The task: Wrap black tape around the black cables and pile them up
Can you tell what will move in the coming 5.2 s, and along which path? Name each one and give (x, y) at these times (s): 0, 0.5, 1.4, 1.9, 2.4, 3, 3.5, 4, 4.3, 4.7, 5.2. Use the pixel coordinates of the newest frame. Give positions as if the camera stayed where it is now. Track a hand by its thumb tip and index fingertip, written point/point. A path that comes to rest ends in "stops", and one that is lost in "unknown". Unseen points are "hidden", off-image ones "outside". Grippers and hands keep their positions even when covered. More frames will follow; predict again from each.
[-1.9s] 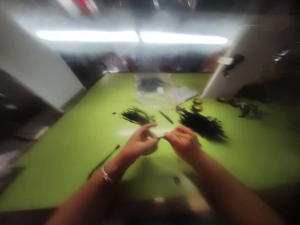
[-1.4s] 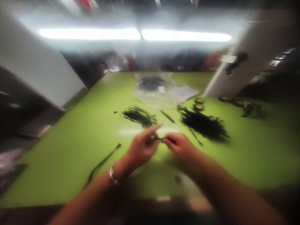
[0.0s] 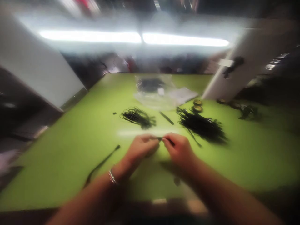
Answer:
black tape roll: (150, 151) (152, 151) (157, 154) hidden hidden (153, 158) (150, 154) (149, 154) (148, 153) stops
black cable: (160, 139) (161, 140) (167, 155) hidden hidden (195, 135) (178, 113) hidden hidden hidden hidden
black cable: hidden hidden hidden hidden hidden hidden hidden (146, 113) (154, 108) (155, 114) (155, 127)
left hand: (160, 142)/(159, 145) (160, 142)/(157, 145) (171, 161)/(166, 161) unknown
right hand: (164, 139)/(163, 144) (166, 140)/(164, 146) (170, 161)/(180, 169) (198, 205)/(201, 219) (227, 190)/(219, 199) (195, 138)/(191, 141) (176, 115)/(176, 113) (149, 115)/(151, 118) (155, 114)/(156, 118) (159, 111)/(156, 111) (164, 128)/(165, 131)

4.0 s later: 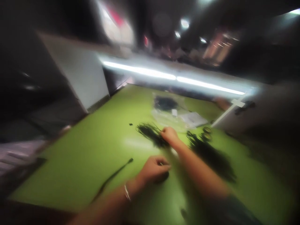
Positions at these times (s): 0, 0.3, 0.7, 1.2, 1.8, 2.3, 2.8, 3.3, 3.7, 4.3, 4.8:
black tape roll: (162, 175) (161, 175) (161, 174) (161, 172) (161, 170) (161, 164) (163, 164) (164, 174) (162, 171) (160, 170) (160, 167)
black cable: (158, 131) (168, 128) (169, 135) (166, 147) (166, 151) (156, 157) (169, 152) (157, 157) (155, 159) (151, 157) (159, 154)
left hand: (172, 165)/(166, 167) (173, 166)/(167, 167) (171, 164)/(166, 166) (170, 163)/(165, 166) (170, 161)/(166, 163) (166, 162)/(166, 149) (170, 164)/(167, 147) (171, 161)/(169, 168) (170, 160)/(168, 165) (168, 159)/(165, 161) (170, 161)/(168, 162)
right hand: (161, 133)/(162, 136) (168, 134)/(167, 138) (174, 134)/(170, 132) (175, 150)/(176, 154) (175, 154)/(174, 160) (169, 163)/(166, 164) (173, 155)/(173, 160) (172, 159)/(173, 164) (172, 156)/(171, 160) (170, 159)/(173, 168) (169, 158)/(174, 167)

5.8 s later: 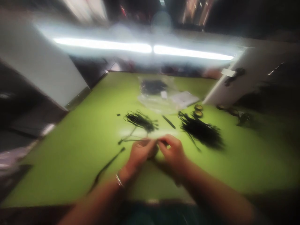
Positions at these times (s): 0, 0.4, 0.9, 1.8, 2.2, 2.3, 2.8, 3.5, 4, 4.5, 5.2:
black cable: (142, 140) (143, 139) (158, 130) (148, 135) (144, 139) (144, 140) (142, 141) (144, 142) (147, 136) (144, 142) (141, 143)
right hand: (159, 143)/(157, 143) (162, 140)/(161, 142) (165, 137)/(164, 141) (160, 141)/(161, 147) (162, 141)/(159, 143) (162, 141)/(158, 143) (159, 146)/(153, 146) (161, 143)/(160, 146) (161, 142)/(158, 142) (162, 141)/(162, 147) (161, 141)/(159, 143)

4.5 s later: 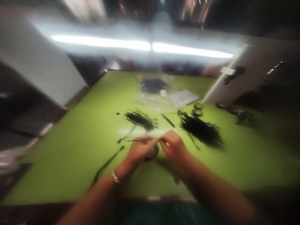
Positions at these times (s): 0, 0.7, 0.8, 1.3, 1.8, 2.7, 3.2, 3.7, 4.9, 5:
black tape roll: (151, 152) (149, 150) (147, 148) (152, 153) (147, 143) (153, 149) (148, 145) hidden (150, 149) (148, 149)
black cable: (143, 140) (141, 142) (139, 143) (143, 142) (143, 143) (145, 141) (155, 142) (156, 143) (156, 139) (155, 137)
left hand: (159, 140)/(157, 144) (156, 139)/(154, 146) (156, 140)/(155, 146) (157, 141)/(155, 146) (158, 143)/(156, 143) (159, 142)/(158, 139) (158, 144)/(156, 144) (155, 145)/(158, 146) (154, 144)/(155, 142) (153, 139)/(154, 142)
right hand: (161, 140)/(161, 145) (160, 140)/(158, 142) (159, 140)/(156, 140) (162, 140)/(165, 148) (159, 141)/(161, 144) (165, 141)/(162, 144) (166, 141)/(162, 142) (158, 144)/(157, 146) (159, 137)/(162, 143) (157, 136)/(160, 142)

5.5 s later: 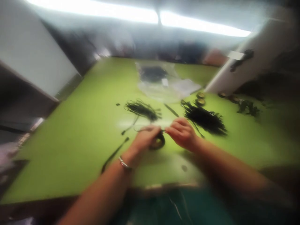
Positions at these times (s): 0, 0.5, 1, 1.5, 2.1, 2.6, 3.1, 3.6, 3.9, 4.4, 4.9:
black tape roll: (157, 141) (158, 141) (159, 141) (157, 137) (155, 133) (151, 133) (155, 133) (157, 139) (156, 137) stops
black cable: (159, 130) (167, 132) (162, 132) (163, 134) (162, 132) (162, 131) (164, 131) (164, 130) (165, 134) (166, 130) (165, 134)
left hand: (161, 127)/(160, 134) (167, 136)/(168, 134) (167, 132)/(169, 136) (162, 134)/(165, 136) (164, 135)/(166, 131) (161, 131)/(161, 133) (163, 134)/(166, 131) (164, 129)/(161, 134) (162, 135)/(164, 134) (164, 133)/(162, 134) (162, 135)/(166, 135)
right hand: (167, 132)/(166, 133) (169, 132)/(170, 138) (173, 132)/(170, 135) (166, 135)/(166, 138) (170, 132)/(169, 134) (168, 132)/(166, 133) (170, 131)/(170, 134) (170, 131)/(168, 132) (167, 134)/(168, 140) (174, 128)/(168, 128) (167, 135)/(165, 138)

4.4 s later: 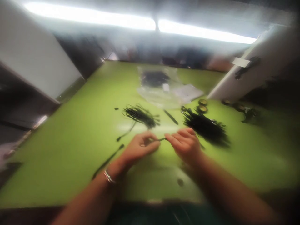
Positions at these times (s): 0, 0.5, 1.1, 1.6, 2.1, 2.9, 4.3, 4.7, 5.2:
black tape roll: (149, 144) (150, 146) (151, 149) (151, 144) (151, 144) (151, 143) (148, 141) (151, 143) (156, 144)
left hand: (159, 143)/(157, 144) (157, 145)/(161, 145) (158, 140)/(157, 144) (161, 147)/(160, 145) (156, 144)/(160, 145) (161, 144)/(161, 142) (160, 142)/(157, 145) (160, 144)/(160, 135) (160, 149)/(164, 145)
right hand: (170, 138)/(164, 137) (163, 145)/(161, 148) (169, 139)/(163, 139) (166, 142)/(165, 145) (165, 143)/(163, 142) (165, 140)/(164, 147) (165, 142)/(168, 150) (162, 146)/(162, 151) (166, 140)/(165, 144)

